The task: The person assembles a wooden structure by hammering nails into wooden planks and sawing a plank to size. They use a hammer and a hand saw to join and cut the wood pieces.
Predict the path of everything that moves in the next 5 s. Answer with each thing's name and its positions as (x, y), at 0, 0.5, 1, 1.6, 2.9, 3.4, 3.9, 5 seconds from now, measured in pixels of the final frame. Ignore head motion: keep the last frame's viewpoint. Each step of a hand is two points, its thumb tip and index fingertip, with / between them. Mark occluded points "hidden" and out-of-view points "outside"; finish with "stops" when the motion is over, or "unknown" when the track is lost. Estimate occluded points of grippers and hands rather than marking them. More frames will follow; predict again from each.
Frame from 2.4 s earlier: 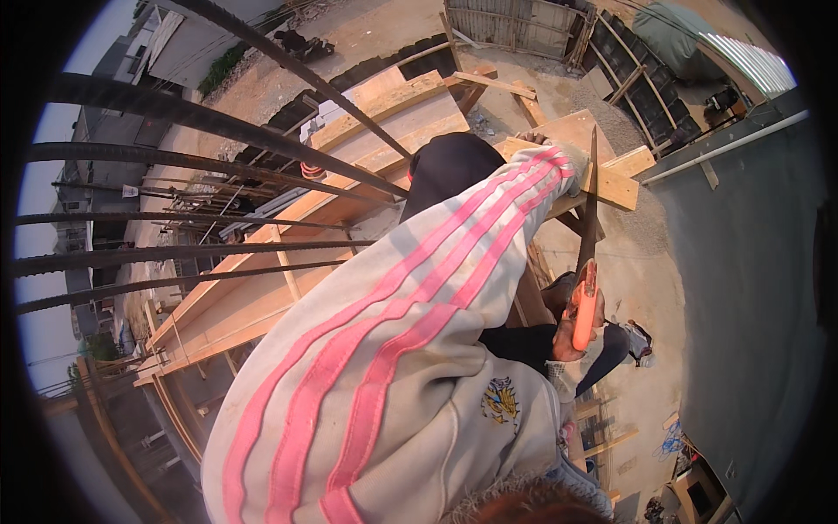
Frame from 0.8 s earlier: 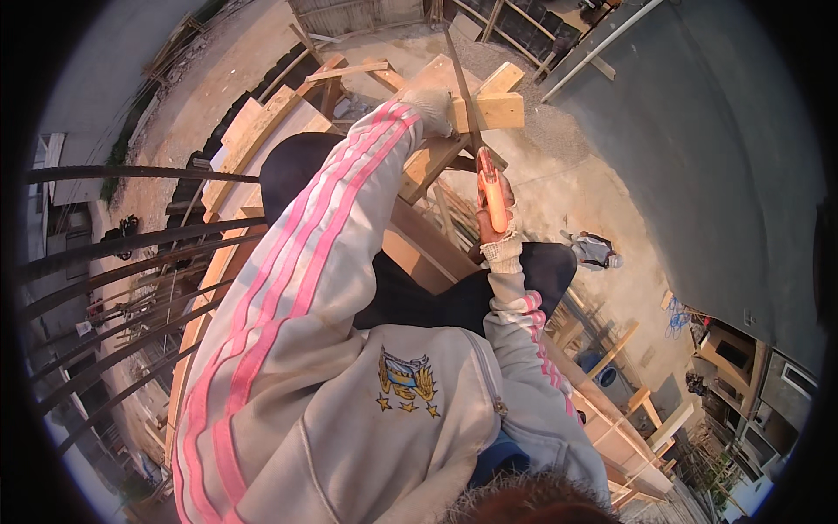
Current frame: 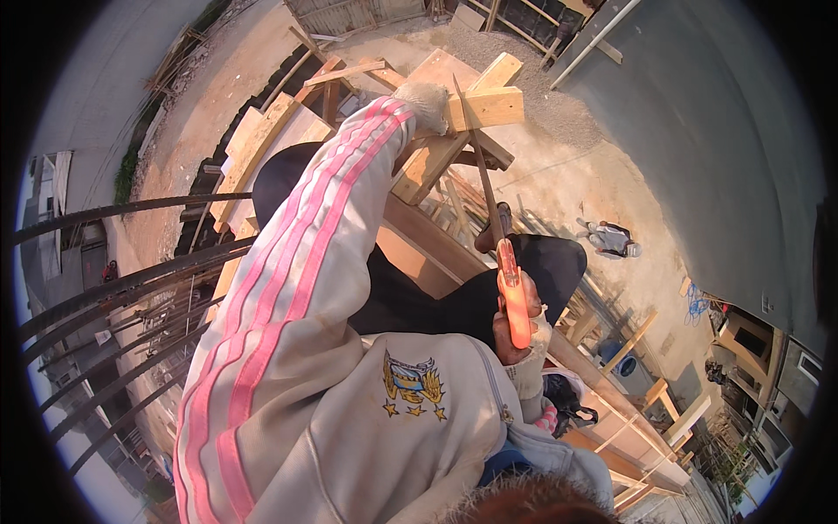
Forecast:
hand saw with orange handle: (498, 229) (460, 123) (494, 210) (477, 167) (499, 236) (499, 229) (497, 225) (487, 167)
short wooden plank: (456, 111) (444, 108) (439, 105) (450, 104) stops
right hand: (500, 309)/(512, 268) (498, 193)/(504, 169) (505, 275)/(517, 241) (486, 244)/(497, 205) (501, 292)/(513, 258) (499, 287)/(512, 250) (499, 292)/(514, 256) (497, 237)/(506, 201)

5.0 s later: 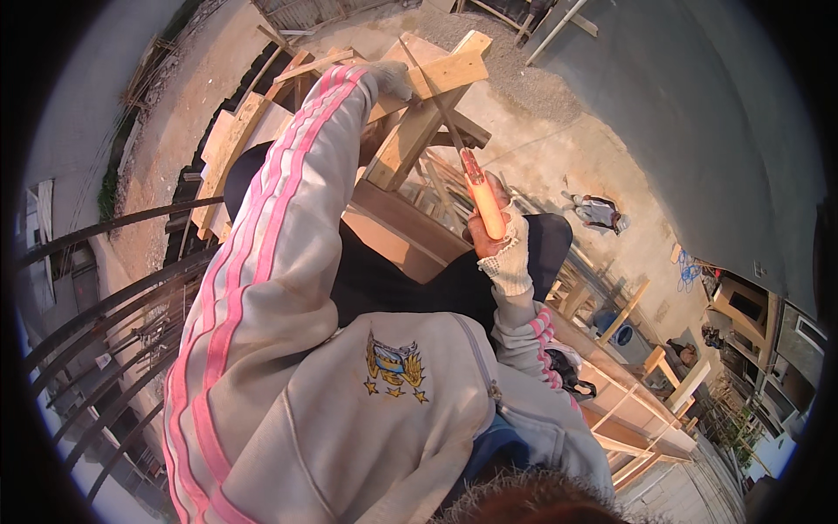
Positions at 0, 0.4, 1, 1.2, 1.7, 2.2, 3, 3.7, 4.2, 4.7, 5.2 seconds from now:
hand saw with orange handle: (460, 144) (473, 148) (462, 146) (452, 153) (408, 165) (396, 165) (399, 150) (407, 153) (415, 182) (414, 150) (429, 115)
short wooden plank: (419, 85) (419, 81) (412, 88) (426, 81) (431, 77) (429, 79) (417, 78) (416, 76) (414, 77) (416, 79) (437, 76)
left hand: (407, 99)/(401, 76) (422, 71)/(394, 76) (420, 81)/(414, 74) (417, 106)/(409, 81) (416, 93)/(417, 71) (415, 86)/(416, 68) (402, 99)/(405, 78) (402, 92)/(406, 67) (398, 93)/(406, 73) (406, 93)/(407, 69) (425, 94)/(427, 71)
right hand: (478, 214)/(483, 177) (469, 214)/(483, 168) (469, 227)/(482, 183) (468, 217)/(484, 176) (457, 209)/(468, 167) (442, 216)/(454, 176) (458, 204)/(465, 175) (440, 210)/(448, 177) (451, 247)/(457, 210) (445, 203)/(452, 168) (454, 171)/(463, 142)

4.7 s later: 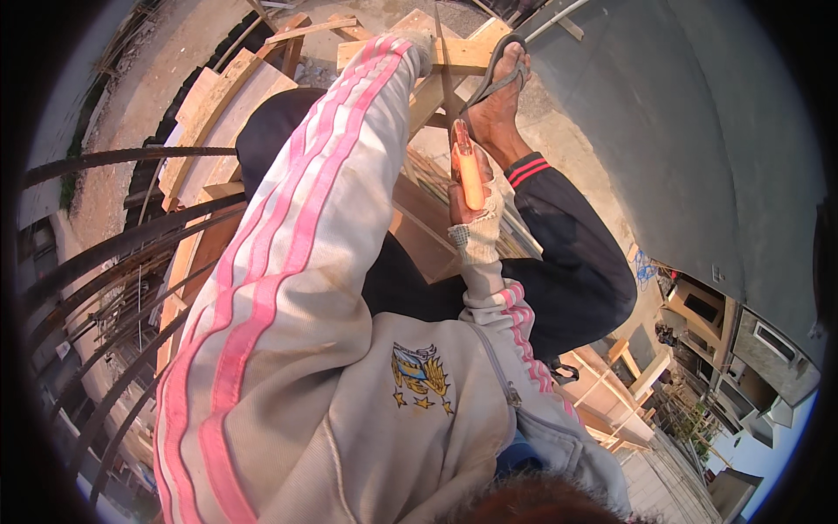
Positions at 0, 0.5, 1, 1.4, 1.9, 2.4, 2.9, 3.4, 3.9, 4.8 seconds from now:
hand saw with orange handle: (456, 118) (470, 87) (456, 126) (464, 120) (708, 344) (577, 401) (572, 383) (593, 376) stops
short wooden plank: (431, 55) (451, 56) (429, 54) (435, 55) (441, 48) (427, 40) (439, 50) (434, 54) (429, 56) (513, 144)
left hand: (419, 67)/(422, 44) (437, 71)/(441, 49) (415, 69)/(417, 49) (418, 69)/(418, 44) (416, 63)/(417, 38) (400, 56)/(400, 32) (412, 67)/(412, 39) (420, 68)/(419, 45) (419, 52)/(415, 41) (491, 150)/(507, 116)
right hand: (458, 179)/(469, 146) (466, 149)/(479, 122) (455, 188)/(471, 155) (462, 191)/(478, 148) (663, 381)/(694, 365) (526, 415)/(538, 417) (522, 397)/(531, 395) (588, 251)/(602, 240) (474, 53)/(485, 64) (587, 170)/(596, 160)

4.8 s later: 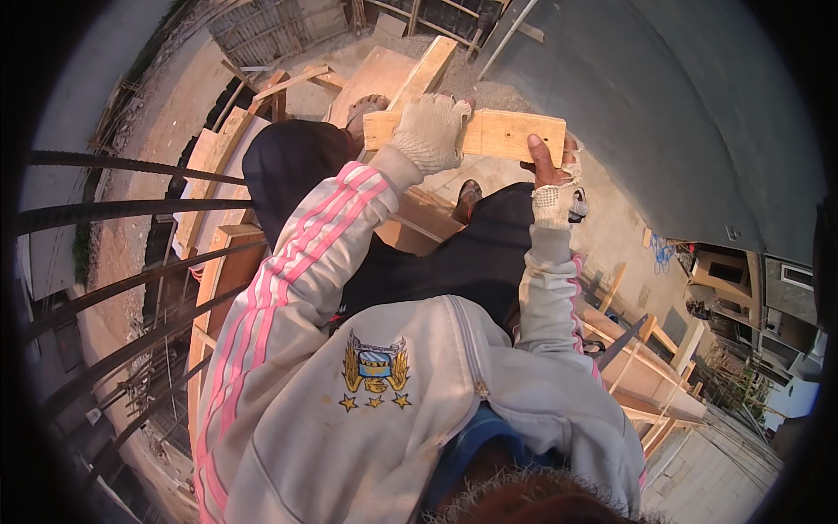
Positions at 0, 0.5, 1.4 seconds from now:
short wooden plank: (469, 132) (423, 163) (458, 151)
small wooden block: hidden (523, 174) (537, 153)
left hand: (454, 145)/(458, 111) (450, 181)/(453, 149) (463, 190)/(442, 144)
right hand: (534, 133)/(546, 127) (535, 176)/(551, 153) (559, 151)/(554, 140)

